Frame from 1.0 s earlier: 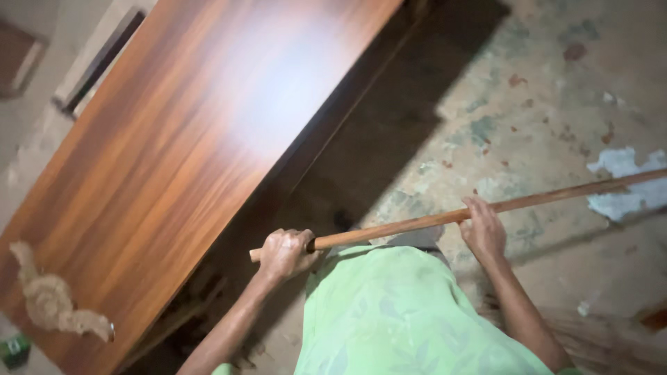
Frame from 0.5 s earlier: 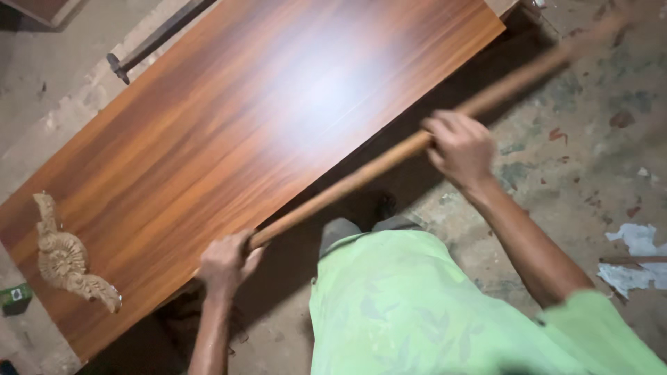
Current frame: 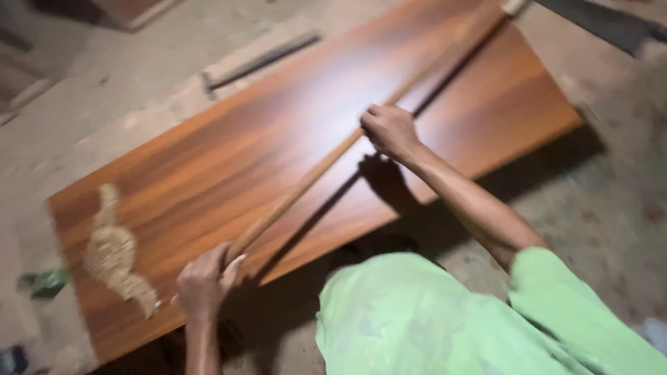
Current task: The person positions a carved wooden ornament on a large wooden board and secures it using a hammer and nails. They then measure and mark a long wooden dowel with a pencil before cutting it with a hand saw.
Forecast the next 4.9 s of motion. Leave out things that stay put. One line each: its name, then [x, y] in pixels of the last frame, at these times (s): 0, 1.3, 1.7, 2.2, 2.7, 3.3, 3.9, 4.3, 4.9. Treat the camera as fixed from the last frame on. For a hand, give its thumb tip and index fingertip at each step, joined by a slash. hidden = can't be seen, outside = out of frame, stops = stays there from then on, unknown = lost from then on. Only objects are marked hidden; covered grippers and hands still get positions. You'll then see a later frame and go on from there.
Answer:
long wooden dowel: [375, 119] [331, 100] [290, 106] [264, 99] [276, 120] [284, 100] [292, 101] stops
left hand: [243, 259]/[229, 245] [240, 188]/[220, 174] [208, 179]/[194, 167] [188, 164]/[176, 151] [173, 171]/[164, 157] [178, 176]/[174, 164] [178, 173]/[175, 161] stops
right hand: [366, 126]/[370, 127] [351, 98]/[354, 85] [318, 100]/[320, 91] [301, 103]/[302, 95] [310, 129]/[311, 121] [274, 111]/[276, 100] [277, 108]/[281, 100] stops

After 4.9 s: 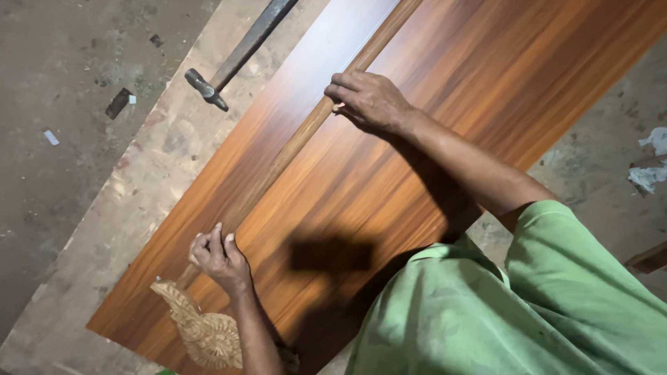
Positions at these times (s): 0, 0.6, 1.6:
long wooden dowel: [343, 86] [344, 112] [306, 124]
left hand: [232, 236]/[222, 226] [242, 232]/[223, 225] [224, 234]/[207, 229]
right hand: [333, 110]/[331, 91] [357, 101]/[356, 86] [351, 88]/[346, 81]

